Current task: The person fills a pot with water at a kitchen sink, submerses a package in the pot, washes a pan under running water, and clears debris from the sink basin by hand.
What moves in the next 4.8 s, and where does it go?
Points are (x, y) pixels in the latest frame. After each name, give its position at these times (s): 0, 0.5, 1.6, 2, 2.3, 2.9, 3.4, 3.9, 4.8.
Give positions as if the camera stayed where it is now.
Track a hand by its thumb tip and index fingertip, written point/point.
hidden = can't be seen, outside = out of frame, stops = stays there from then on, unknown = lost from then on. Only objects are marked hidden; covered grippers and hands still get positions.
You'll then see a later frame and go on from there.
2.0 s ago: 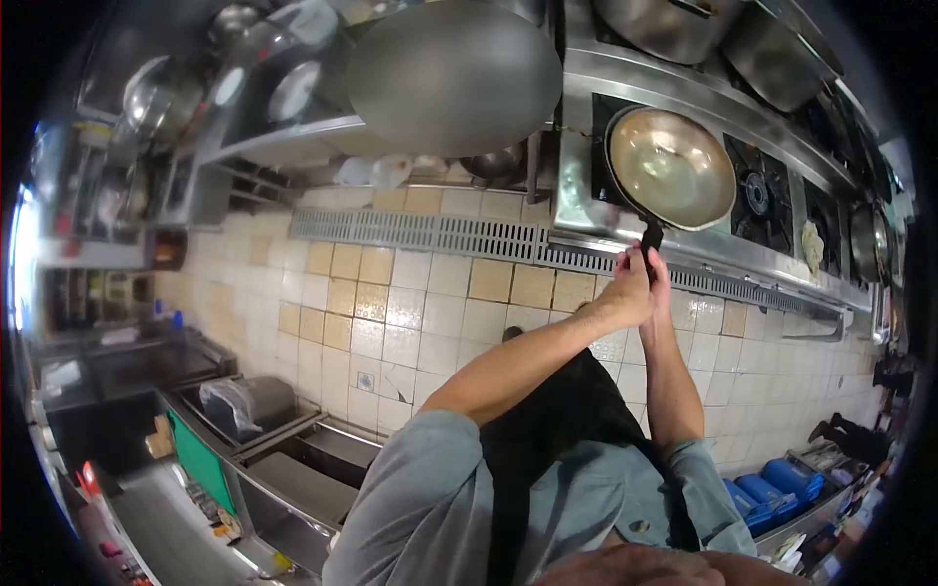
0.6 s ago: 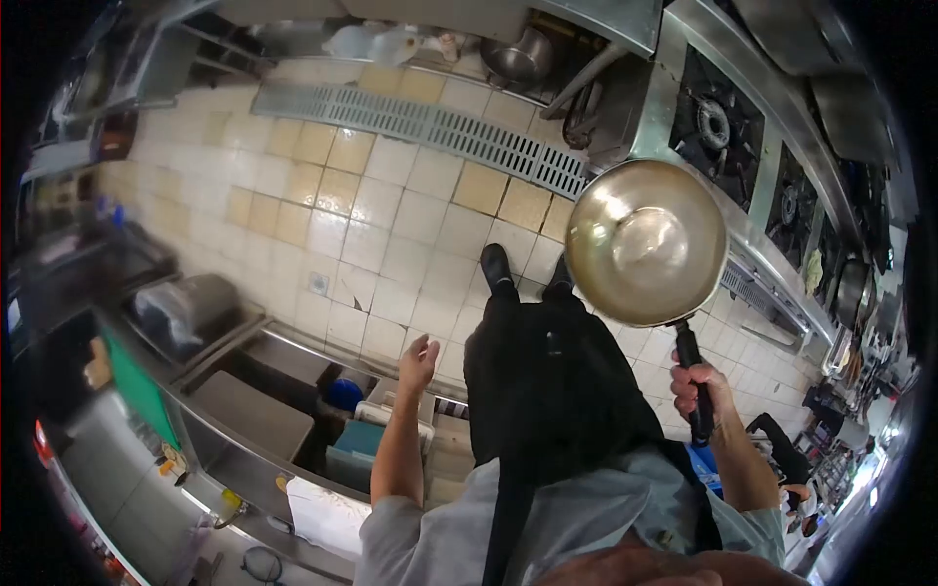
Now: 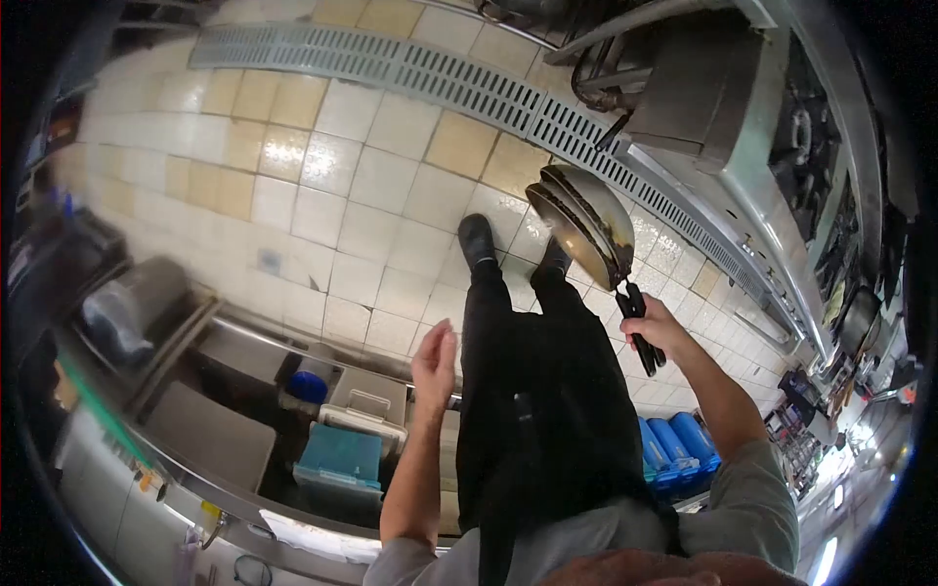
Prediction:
stack of frying pans with black handles: (582, 224) (586, 156) (592, 99) (578, 99) (570, 97) (610, 84) (608, 76) (611, 55) (611, 55)
left hand: (450, 335)/(447, 323) (550, 266)/(543, 261) (576, 245)/(569, 221) (576, 244)/(569, 219) (575, 246)/(568, 221) (574, 253)/(570, 227) (570, 247)/(564, 220) (575, 243)/(558, 213) (310, 410)/(301, 389)
right hand: (623, 327)/(628, 312) (637, 265)/(645, 253) (623, 169)/(630, 168) (614, 163)/(613, 155) (622, 167)/(624, 163) (644, 116)/(644, 114) (646, 123)/(661, 121) (628, 187)/(632, 178) (773, 282)/(761, 250)

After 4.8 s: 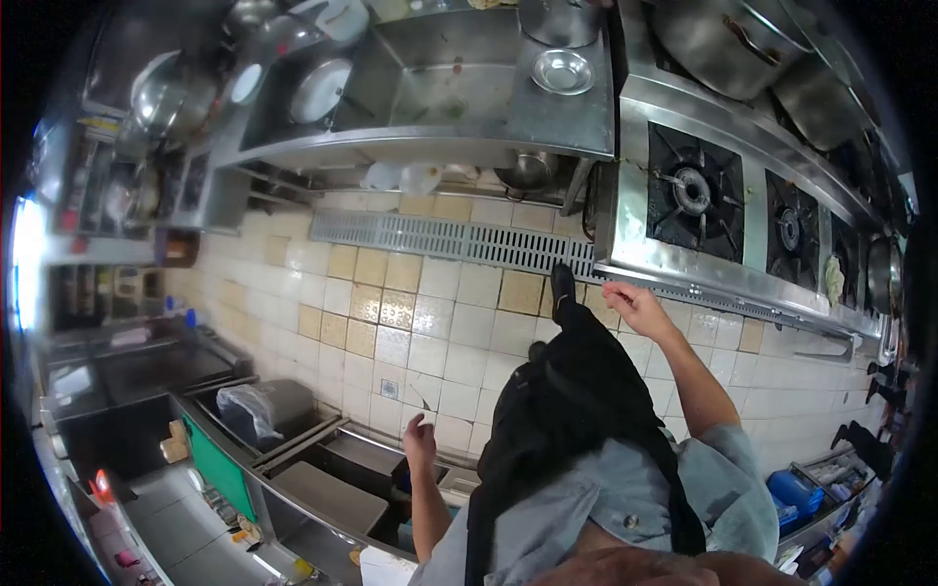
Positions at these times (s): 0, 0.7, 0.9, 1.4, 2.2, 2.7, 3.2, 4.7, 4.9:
small steel bowl: (563, 72) (563, 72) (561, 73) (474, 108) (321, 521) (290, 522) hidden hidden hidden
left hand: (429, 425)/(424, 418) (438, 440)/(436, 443) (424, 447)/(424, 451) (495, 472)/(496, 473) (339, 524)/(344, 522) (297, 473)/(305, 466) (304, 330)/(312, 328) (447, 90)/(451, 81) (452, 104)/(459, 98)
right hand: (610, 298)/(605, 288) (576, 77)/(592, 81) (574, 75)/(585, 82) (501, 115)/(499, 115) (335, 378)/(333, 368) (400, 317)/(400, 306) (479, 218)/(477, 214) (463, 97)/(466, 91) (465, 101)/(466, 95)

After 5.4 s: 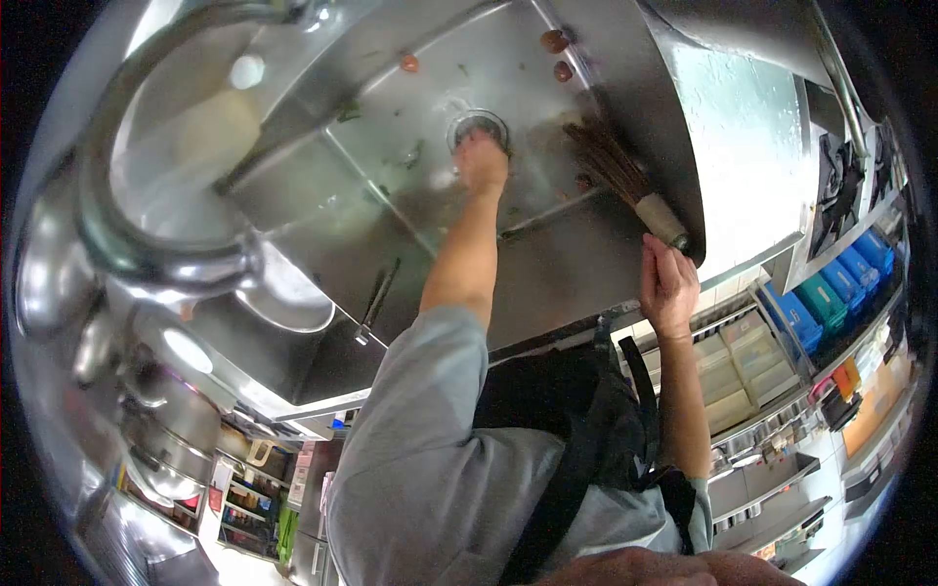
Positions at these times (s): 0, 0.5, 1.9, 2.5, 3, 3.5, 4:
handful of vegetable scraps: hidden hidden (595, 222) (650, 270) (600, 241) (559, 227) (587, 243)
left hand: (492, 144)/(481, 136) (486, 144)/(482, 138) (601, 269)/(607, 245) (577, 207)/(585, 198) (493, 252)/(489, 242) (560, 262)/(566, 237) (453, 134)/(433, 113)
right hand: (651, 250)/(650, 241) (653, 251)/(653, 242) (621, 205)/(569, 206) (672, 245)/(656, 254) (623, 219)/(610, 219) (576, 202)/(556, 204) (602, 216)/(589, 225)

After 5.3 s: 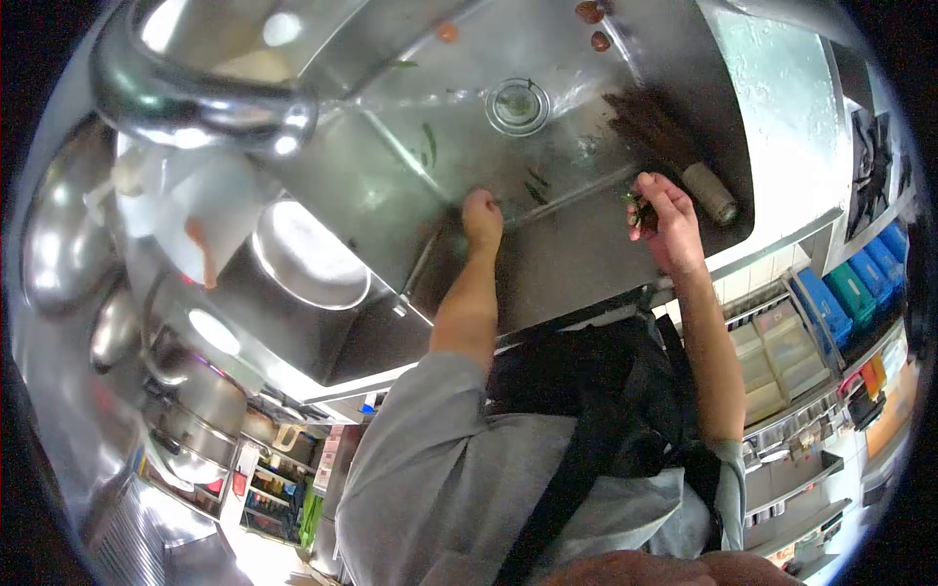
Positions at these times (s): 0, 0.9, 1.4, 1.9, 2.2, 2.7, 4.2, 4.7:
handful of vegetable scraps: (640, 209) (636, 187) (639, 164) (670, 191) (667, 176) (621, 153) (651, 192) (695, 229)
pair of round brown food scraps: (595, 26) (595, 26) (595, 26) (606, 23) (548, 66) hidden hidden hidden
left hand: (496, 205)/(489, 196) (454, 37)/(436, 24) (634, 173)/(633, 143) (609, 42)/(597, 11) (563, 78)/(561, 63) (632, 193)/(635, 161) (505, 150)/(506, 139) (583, 161)/(589, 156)
right hand: (649, 179)/(636, 188) (655, 156)/(633, 171) (659, 141)/(632, 145) (689, 160)/(668, 168) (694, 154)/(670, 154) (654, 123)/(611, 127) (678, 158)/(645, 162) (726, 202)/(692, 201)

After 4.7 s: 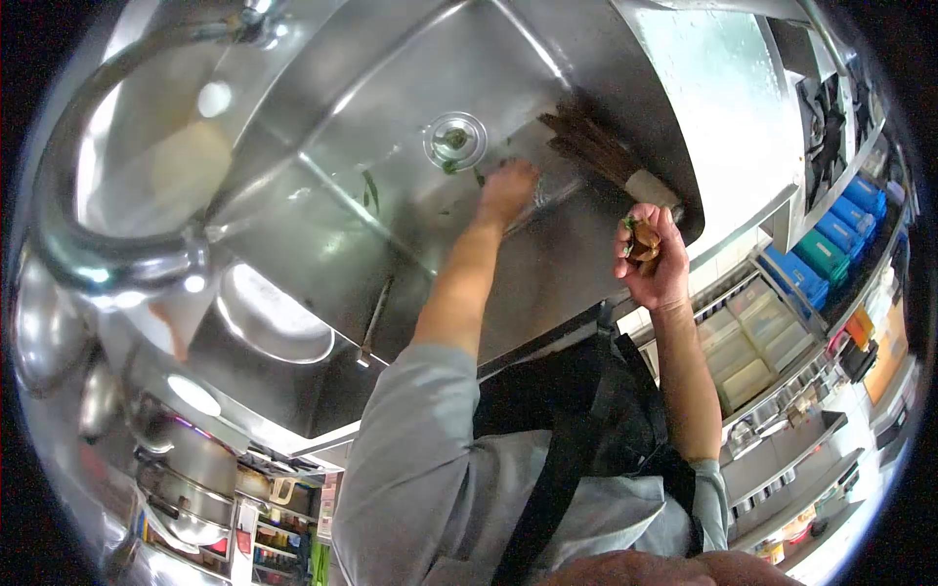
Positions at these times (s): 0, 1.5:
left hand: (526, 186)/(532, 180) (482, 179)/(464, 167)

